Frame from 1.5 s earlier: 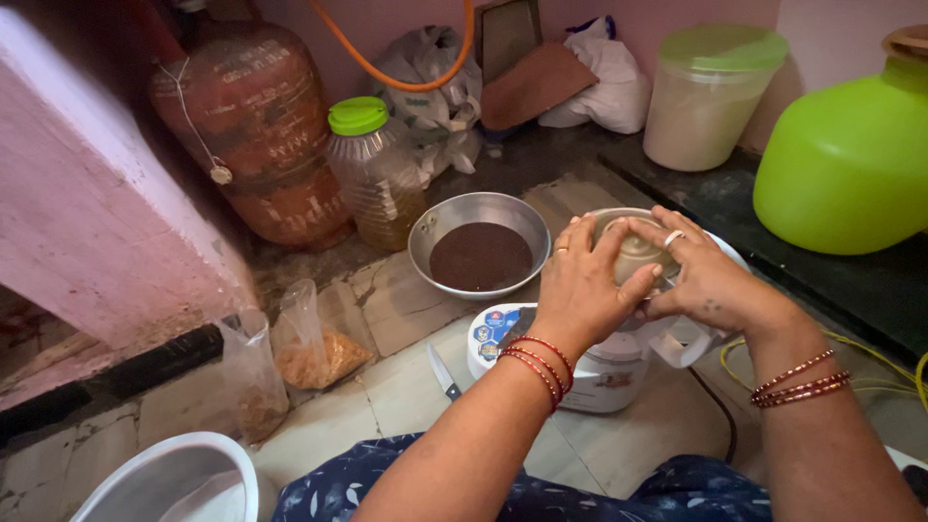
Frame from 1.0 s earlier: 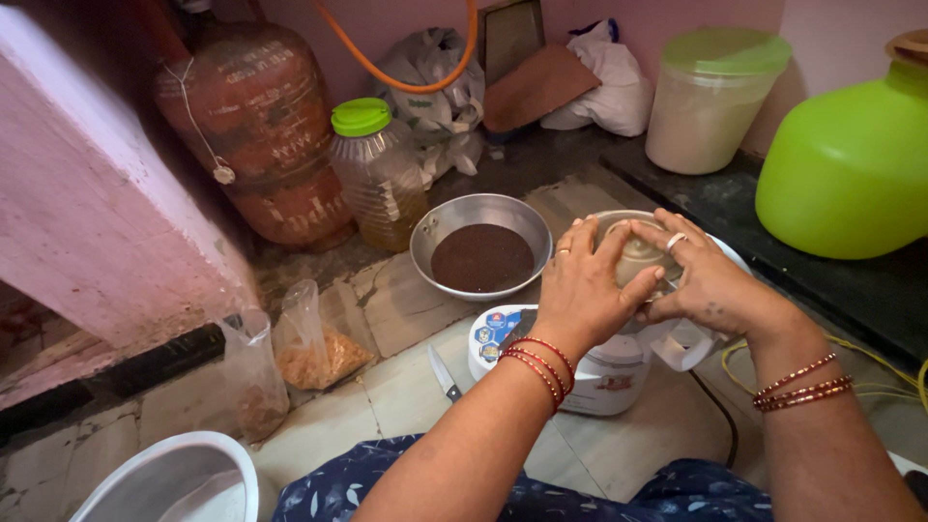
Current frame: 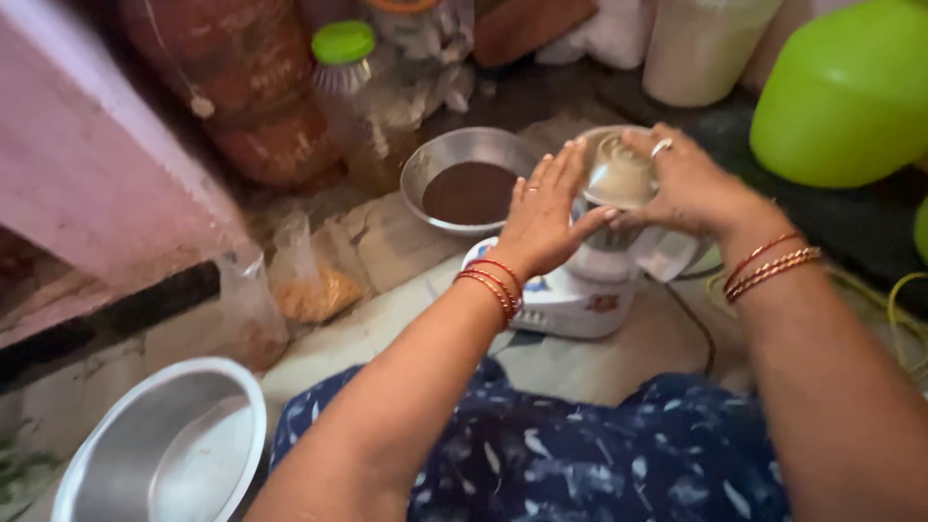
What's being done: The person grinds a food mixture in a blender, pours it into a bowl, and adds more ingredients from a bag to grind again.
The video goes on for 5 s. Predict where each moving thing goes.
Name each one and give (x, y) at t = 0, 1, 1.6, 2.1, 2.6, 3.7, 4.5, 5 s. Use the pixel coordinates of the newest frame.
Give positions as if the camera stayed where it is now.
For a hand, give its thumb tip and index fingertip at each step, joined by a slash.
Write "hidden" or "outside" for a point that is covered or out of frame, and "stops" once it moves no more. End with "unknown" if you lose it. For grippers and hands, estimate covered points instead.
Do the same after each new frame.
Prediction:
left hand: (612, 217)/(580, 142) (506, 304)/(498, 282) (507, 306)/(497, 281) (510, 301)/(499, 279) (503, 308)/(489, 281) (519, 184)/(518, 149) (657, 179)/(662, 153) (622, 147)/(624, 99)
right hand: (618, 227)/(628, 135) (614, 225)/(645, 124) (624, 235)/(651, 132) (618, 236)/(646, 130) (615, 238)/(634, 130) (624, 171)/(663, 108) (896, 457)/(885, 419) (637, 211)/(652, 146)

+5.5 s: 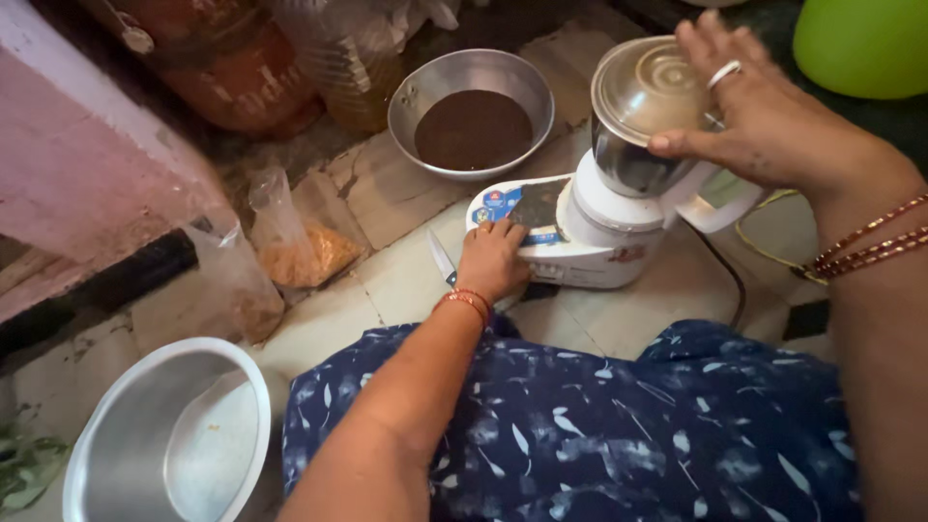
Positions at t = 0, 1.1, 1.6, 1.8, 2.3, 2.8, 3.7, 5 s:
right hand: (654, 151)/(694, 27) (663, 189)/(683, 69) stops

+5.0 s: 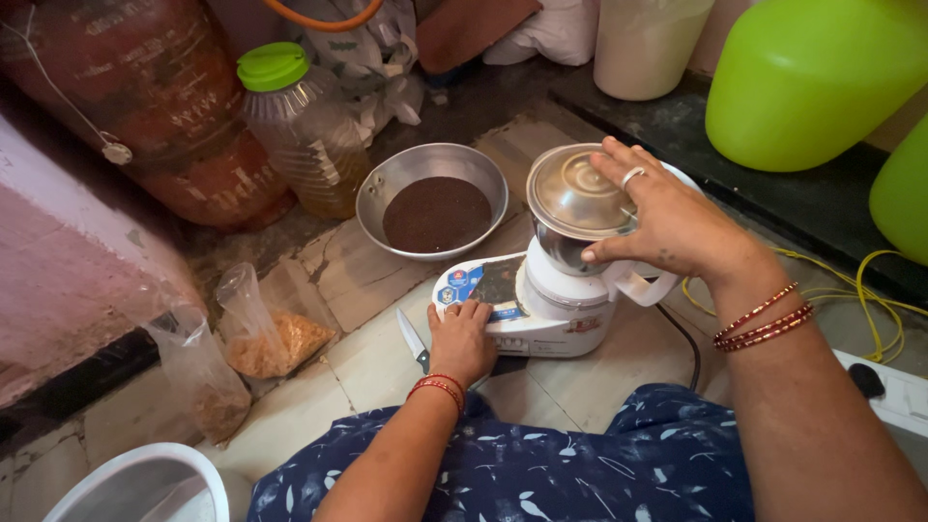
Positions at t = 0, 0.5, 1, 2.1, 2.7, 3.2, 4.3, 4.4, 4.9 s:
deep steel bowl: (130, 492) (130, 492) (130, 492) (130, 492) (130, 492) (130, 492) (130, 492) (130, 492) outside
left hand: (486, 341)/(487, 311) (487, 342)/(488, 309) (489, 343)/(488, 308) (487, 343)/(488, 310) (485, 342)/(488, 309) (472, 341)/(487, 307) outside/(150, 494) outside outside/(213, 504)
right hand: (589, 265)/(595, 159) (589, 266)/(594, 160) (591, 265)/(595, 161) (591, 266)/(596, 163) (594, 266)/(598, 162) (593, 265)/(594, 162) (714, 244)/(682, 245) (711, 248)/(676, 247) (757, 222)/(670, 220)

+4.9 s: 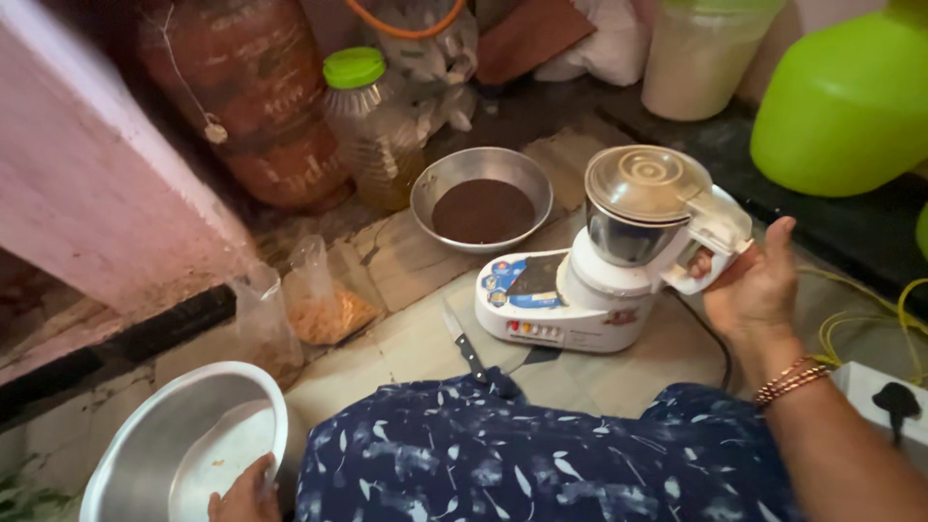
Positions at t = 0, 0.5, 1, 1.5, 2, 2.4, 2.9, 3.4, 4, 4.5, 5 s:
steel blender jar with white handle: (634, 235) (671, 222) (569, 319) (538, 341) (536, 308) (532, 299) (538, 290) (579, 316) (585, 322) (564, 317) (306, 308)
clear blender lid: (647, 183) (689, 162) (546, 243) (542, 276) (516, 249) (391, 241) (429, 332) (429, 351) stops
deep steel bowl: (188, 449) (193, 452) (193, 452) (193, 452) (193, 452) (193, 452) (193, 452) (193, 452) (193, 452) (193, 452) (215, 411)
clear plastic bag of orange-yellow pieces: (326, 304) (326, 304) (326, 304) (326, 304) (326, 304) (326, 304) (326, 304) (326, 304) (359, 267) (359, 252) (359, 252)
clear plastic bag of brown ingredient: (265, 328) (265, 328) (265, 328) (265, 328) (265, 328) (265, 328) (265, 328) (265, 328) (314, 258) (320, 249) (320, 249)
left hand: (272, 488)/(266, 451) (457, 292)/(433, 221) (671, 321)/(674, 265) (643, 309)/(626, 257) (561, 193)/(553, 164) (287, 177)/(325, 174) (384, 309)/(387, 308) (331, 293)/(252, 346) (322, 248)/(314, 246) (221, 356)/(142, 363) (200, 492)/(188, 473)
right hand: (793, 221)/(710, 219) (876, 166)/(800, 177) (735, 229)/(679, 244) (661, 260)/(627, 270) (655, 259)/(627, 293) (661, 257)/(629, 269) (677, 267)/(643, 281) (713, 336)/(698, 350) (706, 335)/(698, 343) (683, 335)/(672, 337) (345, 290)/(360, 266)

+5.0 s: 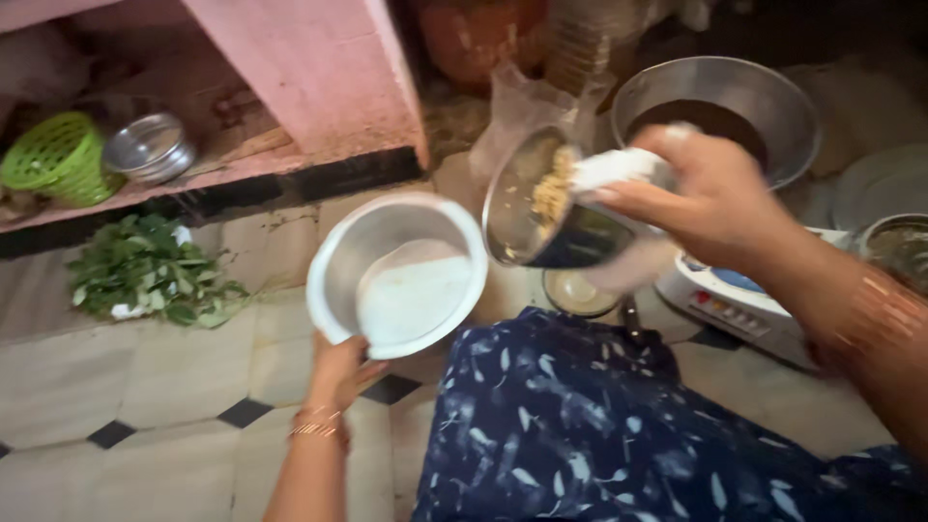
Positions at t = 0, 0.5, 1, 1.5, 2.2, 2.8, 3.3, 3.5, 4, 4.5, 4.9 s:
steel blender jar with white handle: (568, 210) (434, 177) (402, 195) (367, 195) (360, 205) (382, 220) (351, 197) (366, 202) (358, 217) (358, 198) (337, 199)
deep steel bowl: (397, 276) (447, 257) stops
black-handled knife: (631, 316) (631, 316) (631, 316) (631, 316) (665, 264) (423, 199) (461, 223) (441, 219) (411, 213) (493, 236) (487, 282)
left hand: (368, 340)/(359, 319) (386, 258)/(336, 250) (397, 175)/(389, 159) (324, 188)/(353, 168) (294, 208)/(342, 185) (317, 194)/(353, 181) (321, 178)/(332, 171) (335, 184)/(354, 175) (299, 186)/(349, 182) (361, 185)/(327, 160) (290, 187)/(325, 175)
right hand: (608, 201)/(621, 174) (464, 254)/(473, 248) (454, 253)/(462, 243) (571, 220)/(559, 215) (664, 303)/(683, 286) (455, 189)/(417, 164) (478, 239)/(461, 216) (457, 241)/(446, 230) (453, 238)/(425, 203) (514, 266)/(494, 236) (502, 286)/(507, 287)

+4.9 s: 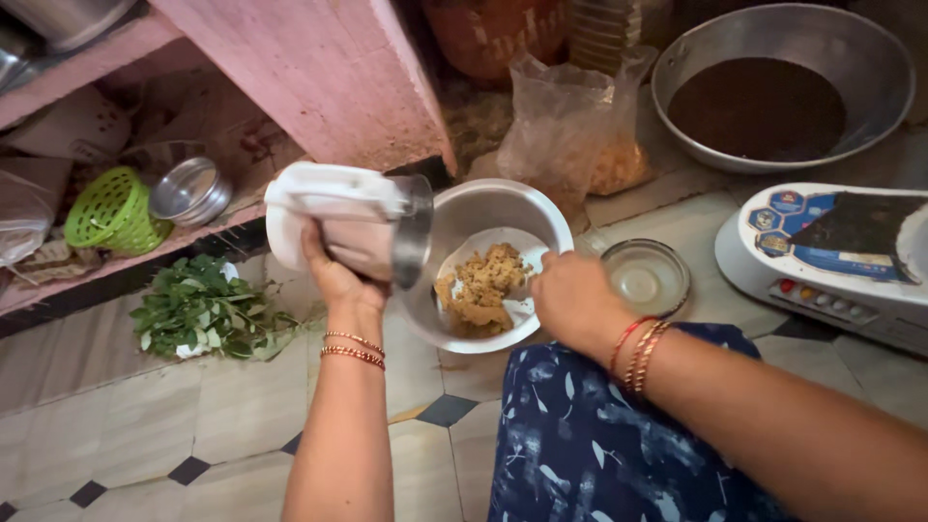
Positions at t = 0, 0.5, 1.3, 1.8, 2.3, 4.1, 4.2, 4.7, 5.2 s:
steel blender jar with white handle: (355, 225) (399, 254) outside outside outside outside outside outside hidden
clear plastic bag of orange-yellow pieces: (618, 149) (618, 149) (618, 149) (618, 149) (618, 149) (618, 149) (609, 117) (678, 58) hidden
left hand: (305, 222)/(340, 200) (344, 252)/(389, 225) outside outside outside (647, 112)/(590, 105) (635, 104)/(572, 100) (653, 8)/(638, 22) unknown
right hand: (542, 293)/(548, 293) (629, 172)/(648, 116) outside outside outside unknown

